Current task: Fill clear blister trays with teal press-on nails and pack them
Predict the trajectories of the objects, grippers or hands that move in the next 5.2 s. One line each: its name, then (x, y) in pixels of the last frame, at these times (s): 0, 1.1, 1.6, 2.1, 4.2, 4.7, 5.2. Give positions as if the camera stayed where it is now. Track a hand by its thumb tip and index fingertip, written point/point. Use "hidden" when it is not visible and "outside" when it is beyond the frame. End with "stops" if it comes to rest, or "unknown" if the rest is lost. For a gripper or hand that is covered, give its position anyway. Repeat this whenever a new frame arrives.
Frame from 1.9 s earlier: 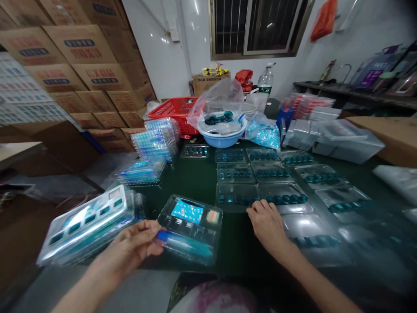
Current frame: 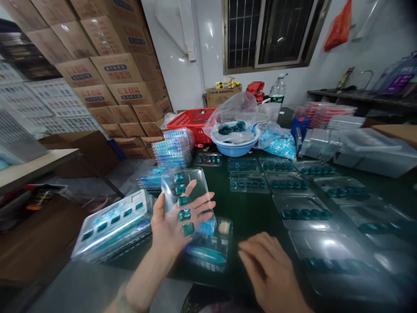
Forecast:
clear blister tray with blue pen and beads: (210, 243) (210, 243) (210, 243) (213, 241) (134, 210) hidden hidden
clear blister tray with teal nails: (188, 204) (195, 207) (204, 212) (212, 238) (133, 199) stops
stack of clear trays with blue pens: (152, 180) (152, 180) (152, 180) (152, 180) (152, 180) (171, 177) (196, 174)
left hand: (170, 194)/(197, 184) (177, 199)/(199, 185) (198, 236)/(210, 198) (208, 271)/(223, 224) unknown
right hand: (248, 251)/(241, 251) (234, 232)/(237, 239) (266, 244)/(259, 243) (264, 245)/(260, 245) (174, 196)/(178, 182) (181, 178)/(189, 169) (213, 170)/(217, 169)

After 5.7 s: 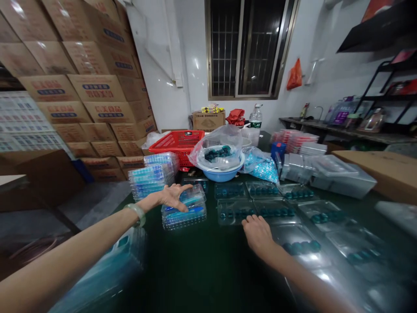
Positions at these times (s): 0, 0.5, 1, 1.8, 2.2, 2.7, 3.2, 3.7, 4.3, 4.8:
clear blister tray with blue pen and beads: (186, 199) (222, 299) outside outside (213, 312) outside (101, 264) hidden hidden hidden
clear blister tray with teal nails: (236, 211) (237, 213) (214, 241) (176, 283) (211, 306) outside (100, 254) (80, 261) stops
clear blister tray with teal nails: (231, 190) (231, 190) (231, 190) (231, 190) (231, 190) (231, 190) (231, 190) (231, 190) (231, 194) (224, 218)
clear blister tray with blue pen and beads: hidden hidden hidden hidden hidden hidden hidden (189, 207) (207, 231) (220, 306)
left hand: (188, 211)/(192, 185) outside/(219, 256) (209, 257)/(201, 230) (181, 261)/(195, 223) outside/(239, 277) outside/(225, 262) (122, 270)/(130, 219) (195, 222)/(197, 190) (211, 252)/(214, 206) (219, 248)/(209, 228)
right hand: (252, 229)/(245, 230) (249, 226)/(245, 229) (228, 271)/(228, 283) (270, 299)/(263, 291) outside/(260, 312) outside outside (245, 221)/(241, 219) (240, 205)/(239, 205) (240, 240)/(239, 247)

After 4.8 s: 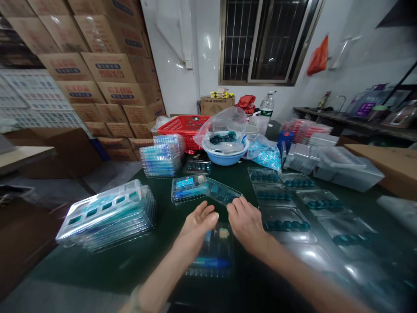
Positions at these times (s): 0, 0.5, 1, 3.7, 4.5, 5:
clear blister tray with teal nails: (222, 192) (184, 209) (212, 242) (106, 201) stops
clear blister tray with blue pen and beads: hidden hidden hidden (190, 185) (219, 224) (223, 251)
left hand: (213, 212)/(207, 198) (164, 204)/(182, 183) (223, 292)/(230, 230) (179, 206)/(183, 187) (203, 163)/(201, 159) (205, 174)/(203, 170)
right hand: (233, 210)/(231, 216) (204, 250)/(201, 249) (247, 274)/(240, 264) (198, 203)/(191, 196) (233, 242)/(229, 246) (236, 262)/(235, 265)

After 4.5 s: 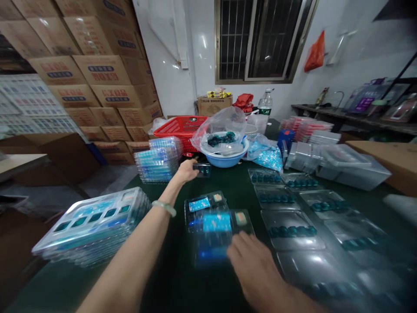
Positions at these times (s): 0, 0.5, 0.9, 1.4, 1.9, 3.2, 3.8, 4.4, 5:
stack of clear trays with blue pens: (205, 207) (205, 207) (205, 207) (205, 207) (205, 207) (205, 207) (210, 212) (231, 240) (228, 251)
clear blister tray with blue pen and beads: (220, 237) (226, 268) (231, 275) (231, 275) (235, 271) (205, 182) (198, 184) stops
clear blister tray with teal nails: (199, 170) (199, 171) (213, 178) (235, 212) (231, 257) (205, 178) (198, 181) stops
clear blister tray with teal nails: (316, 283) (316, 283) (316, 283) (316, 283) (316, 283) (316, 283) (316, 283) (321, 281) (277, 277)
left hand: (202, 168)/(199, 164) (204, 179)/(202, 174) (210, 180)/(210, 182) (242, 241)/(238, 194) (235, 299)/(250, 240) (213, 186)/(212, 169) (218, 226)/(220, 193) (235, 257)/(245, 226) outside/(259, 245)
right hand: (236, 256)/(232, 261) (240, 278)/(240, 282) (243, 205)/(246, 185) (246, 221)/(244, 211) (259, 263)/(254, 248) (262, 284)/(252, 267) (256, 298)/(245, 277) outside outside

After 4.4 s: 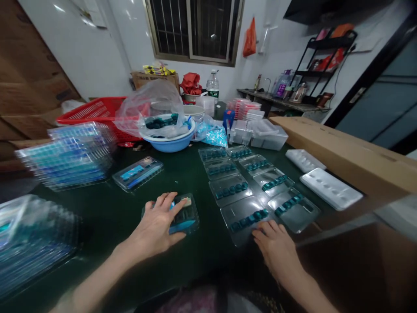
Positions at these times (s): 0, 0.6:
stack of clear trays with blue pens: (173, 217) (164, 227)
clear blister tray with teal nails: (248, 219) (210, 229)
left hand: (181, 230)/(189, 201) (215, 250)/(198, 211)
right hand: (261, 235)/(255, 238) (226, 253)/(218, 259)

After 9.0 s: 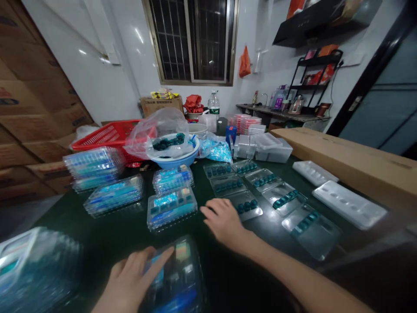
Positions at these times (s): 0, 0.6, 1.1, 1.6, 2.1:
clear blister tray with teal nails: (242, 207) (239, 214) (221, 247) (124, 275) (191, 255)
left hand: (159, 305)/(175, 247) (183, 290)/(186, 266) (221, 260)/(209, 236) (78, 291)/(136, 234) (202, 277)/(195, 228)
right hand: (208, 219)/(202, 210) (247, 229)/(246, 236) (238, 283)/(226, 280) outside/(174, 298) (239, 272)/(233, 267)

